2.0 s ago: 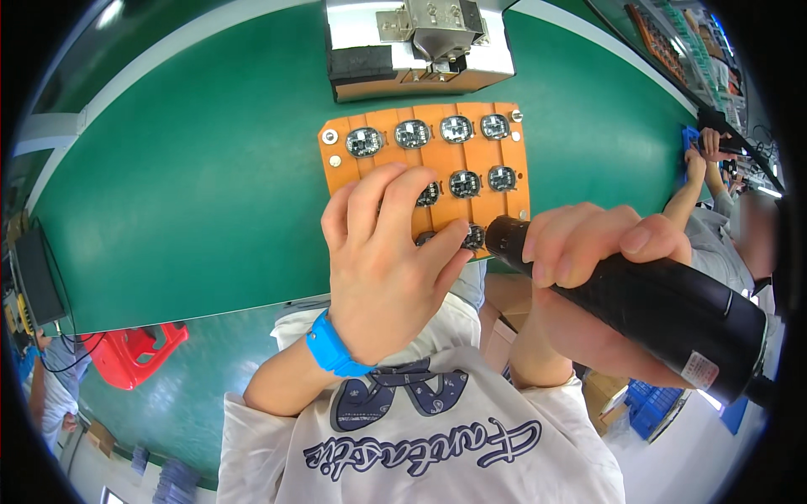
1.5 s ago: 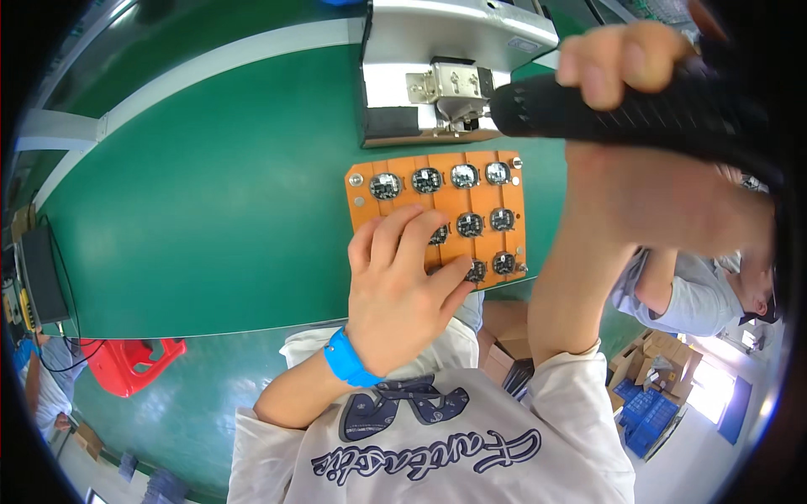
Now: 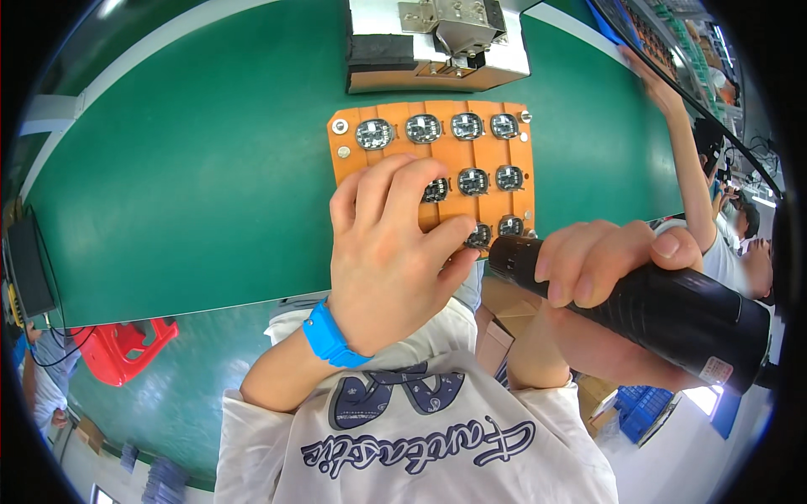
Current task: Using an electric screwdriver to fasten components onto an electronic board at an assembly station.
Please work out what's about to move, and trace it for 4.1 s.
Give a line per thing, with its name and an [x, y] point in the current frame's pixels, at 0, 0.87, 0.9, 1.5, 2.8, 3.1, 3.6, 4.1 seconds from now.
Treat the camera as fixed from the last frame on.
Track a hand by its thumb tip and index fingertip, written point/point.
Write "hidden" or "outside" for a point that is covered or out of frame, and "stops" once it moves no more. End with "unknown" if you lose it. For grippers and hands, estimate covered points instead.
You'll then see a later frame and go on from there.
black electric screwdriver: [643, 300] [625, 327] [628, 329] hidden [667, 266] [666, 272] [736, 96] [713, 98]
right hand: [687, 410]/[675, 239] [653, 433]/[640, 279] [656, 432]/[638, 278] unknown

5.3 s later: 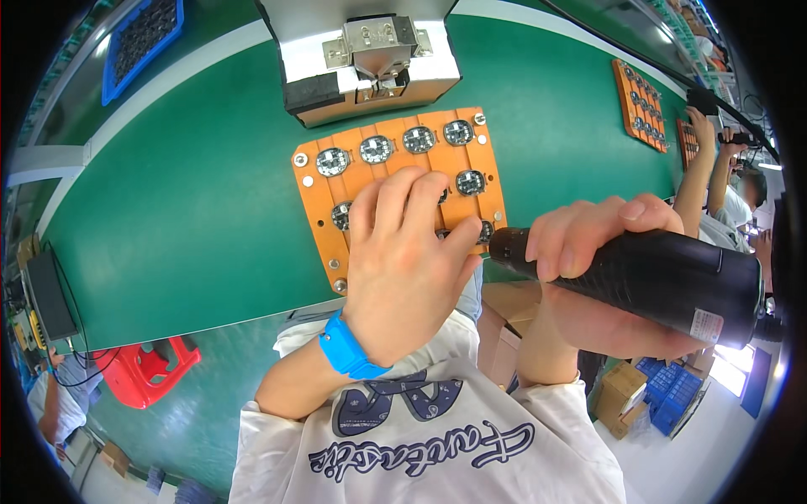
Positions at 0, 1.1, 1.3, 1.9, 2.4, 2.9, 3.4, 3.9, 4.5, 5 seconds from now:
black electric screwdriver: [630, 271] [622, 276] [670, 286] [524, 218] [490, 245] [531, 234] [557, 192] [657, 188] [673, 182] [680, 179]
orange tray of round circuit boards: [401, 198] [402, 193] [404, 186] [404, 188] [271, 248] [214, 40] [167, 24] stops
orange tray of round circuit boards: [641, 106] [641, 106] [641, 106] [641, 106] [641, 106] [641, 106] [641, 106] [636, 106] [632, 114] [591, 141]
left hand: [459, 263]/[472, 230] [469, 244]/[467, 230] [467, 246]/[475, 222] [292, 207]/[278, 168] [179, 271]/[196, 242] [170, 79]/[175, 61] [107, 98]/[128, 88] [596, 100]/[598, 54] [599, 65]/[585, 59] [549, 123]/[536, 106]
right hand: [708, 367]/[634, 184] [685, 342]/[611, 212] [723, 342]/[694, 205] [493, 231]/[489, 189] [470, 253]/[460, 197] [534, 219]/[521, 182] [547, 183]/[554, 162] [652, 182]/[653, 170] [670, 161]/[669, 155] [678, 165]/[676, 150]

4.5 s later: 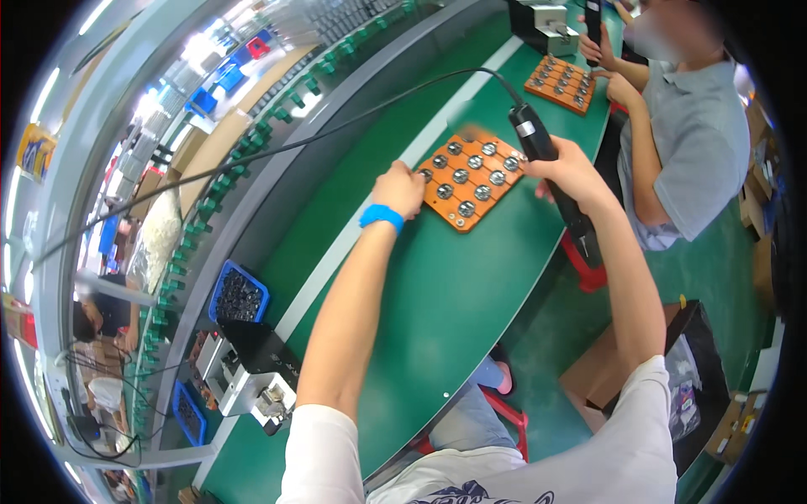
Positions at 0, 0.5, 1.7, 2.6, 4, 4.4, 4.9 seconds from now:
black electric screwdriver: [552, 176] [563, 150] [205, 401] [262, 451] [258, 446] [255, 444] [261, 449]
orange tray of round circuit boards: [469, 176] [443, 276] [339, 430] [348, 430] [359, 427] stops
left hand: [414, 177]/[408, 183] [408, 301]/[392, 297] [320, 434]/[305, 424] [334, 440]/[311, 430] [337, 442]/[327, 434] stops
right hand: [522, 172]/[523, 159] [543, 148]/[533, 130] [180, 409]/[189, 383] [228, 493]/[215, 437] [240, 482]/[231, 432] [241, 477]/[228, 426] [249, 487]/[230, 438]

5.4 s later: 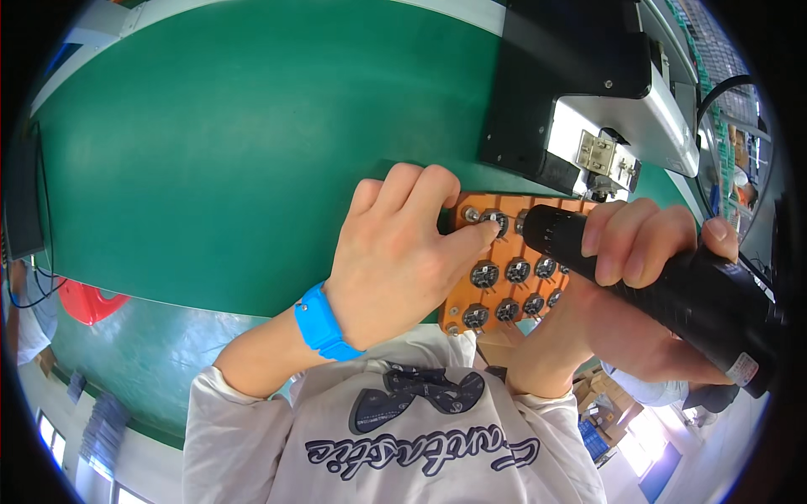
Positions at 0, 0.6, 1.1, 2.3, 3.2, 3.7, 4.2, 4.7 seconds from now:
black electric screwdriver: [656, 283] [663, 281] [704, 273] [627, 325] [687, 280] [669, 315] [673, 281] [669, 288]
left hand: [467, 251]/[485, 233] [468, 247]/[483, 234] [465, 241]/[474, 198] [465, 244]/[487, 211] [455, 240]/[466, 212] [477, 251]/[501, 207] [507, 235]/[519, 204] [501, 238]/[517, 207]
right hand: [723, 400]/[726, 208] [727, 410]/[721, 232] [738, 393]/[762, 271] [668, 459]/[702, 282] [728, 430]/[754, 335] [716, 434]/[752, 271] [715, 422]/[747, 238] [718, 410]/[730, 226]

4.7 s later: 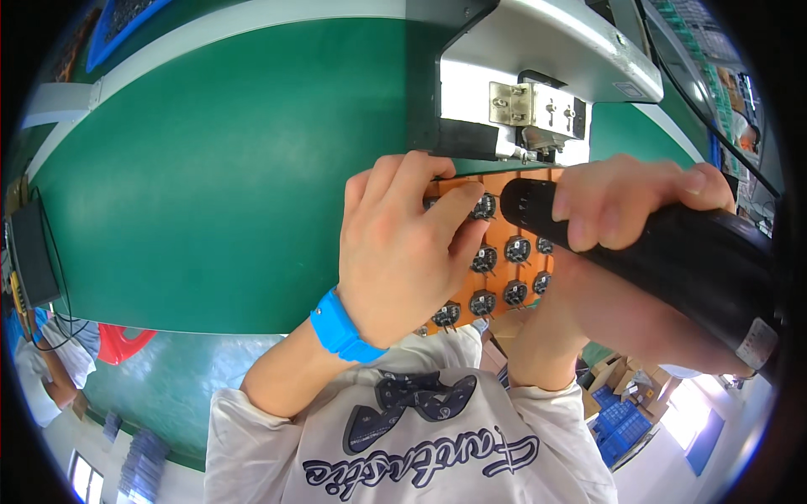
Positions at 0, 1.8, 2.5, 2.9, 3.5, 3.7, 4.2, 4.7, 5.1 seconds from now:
black electric screwdriver: [649, 252] [632, 284] [705, 249] [679, 197] [617, 366] [618, 376] [614, 365] [676, 219] [555, 398]
left hand: [467, 227]/[474, 193] [457, 223]/[476, 188] [466, 216]/[473, 183] [406, 284]/[404, 244] [446, 285]/[452, 253] [448, 286]/[457, 251] [431, 281]/[437, 251] [431, 282]/[438, 255] [430, 281]/[445, 256]
right hand: [737, 401]/[711, 148] [717, 438]/[694, 172] [727, 416]/[749, 225] unknown

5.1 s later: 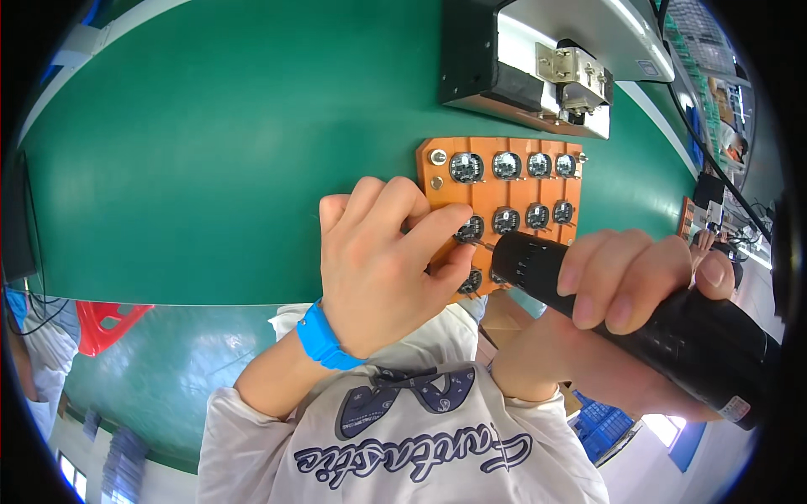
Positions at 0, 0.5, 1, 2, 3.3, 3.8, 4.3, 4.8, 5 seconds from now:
black electric screwdriver: [637, 315] [629, 320] [626, 317] [632, 331] [636, 310] [701, 137] [663, 332] [615, 369] [612, 376]
left hand: [444, 249]/[465, 217] [440, 254]/[467, 216] [440, 252]/[465, 216] [437, 259]/[466, 218] [437, 250]/[463, 215] [429, 260]/[439, 219] [443, 303]/[454, 264] [443, 300]/[456, 274] [441, 301]/[455, 272]
right hand: [738, 422]/[747, 191] [698, 460]/[721, 262] [688, 458]/[710, 281] [674, 456]/[697, 293] [708, 405]/[698, 234] unknown

